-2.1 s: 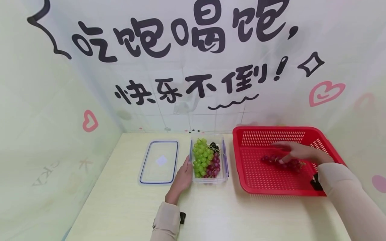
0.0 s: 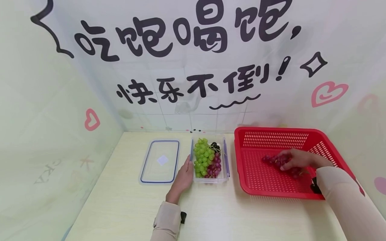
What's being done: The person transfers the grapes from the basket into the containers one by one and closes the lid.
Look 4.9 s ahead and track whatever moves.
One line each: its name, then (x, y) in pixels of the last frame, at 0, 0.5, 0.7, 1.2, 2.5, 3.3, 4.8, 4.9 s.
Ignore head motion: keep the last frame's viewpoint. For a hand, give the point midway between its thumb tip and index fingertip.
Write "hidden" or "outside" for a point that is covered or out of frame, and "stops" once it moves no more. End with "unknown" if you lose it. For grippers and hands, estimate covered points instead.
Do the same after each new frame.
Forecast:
bunch of red grapes: (283, 163) (281, 162) (280, 162) (281, 162) (275, 144) (256, 135) (220, 140) (219, 139)
right hand: (271, 165) (270, 162) (270, 161) (274, 159) (268, 141) (252, 131) (216, 135) (215, 135)

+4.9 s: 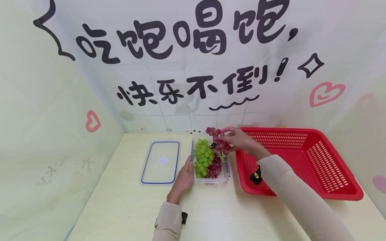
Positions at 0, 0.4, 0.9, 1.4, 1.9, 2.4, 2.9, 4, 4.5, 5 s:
bunch of red grapes: (219, 140) (216, 145) (215, 148) stops
left hand: (185, 158) (185, 157) (186, 158) (185, 158) (186, 158) (185, 157) (184, 158) (143, 159) (134, 159) (130, 159)
right hand: (215, 136) (211, 140) (210, 143) (210, 143) (212, 139) (212, 140) (213, 139) (188, 148) (171, 159) (170, 159)

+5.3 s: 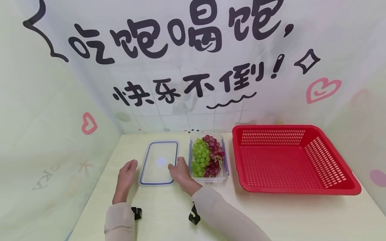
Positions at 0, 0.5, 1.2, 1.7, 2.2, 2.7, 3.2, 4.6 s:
clear plastic lid with blue rim: (159, 163) (160, 162) (159, 163) (157, 165) (155, 165) (153, 163) (155, 159) (183, 136)
left hand: (130, 160) (131, 160) (136, 162) (135, 164) (133, 164) (132, 162) (133, 158) (159, 135)
right hand: (170, 159) (171, 160) (169, 160) (169, 161) (168, 161) (166, 160) (168, 155) (196, 132)

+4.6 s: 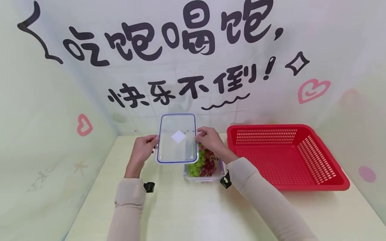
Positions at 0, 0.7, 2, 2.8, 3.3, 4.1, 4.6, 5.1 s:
clear plastic lid with blue rim: (177, 138) (188, 125) (198, 121) (203, 130) (203, 134) (202, 135) (202, 140) (203, 147)
left hand: (154, 137) (164, 129) (172, 127) (178, 132) (179, 134) (179, 134) (180, 139) (182, 144)
right hand: (191, 134) (201, 122) (213, 124) (216, 132) (216, 133) (215, 134) (213, 138) (210, 140)

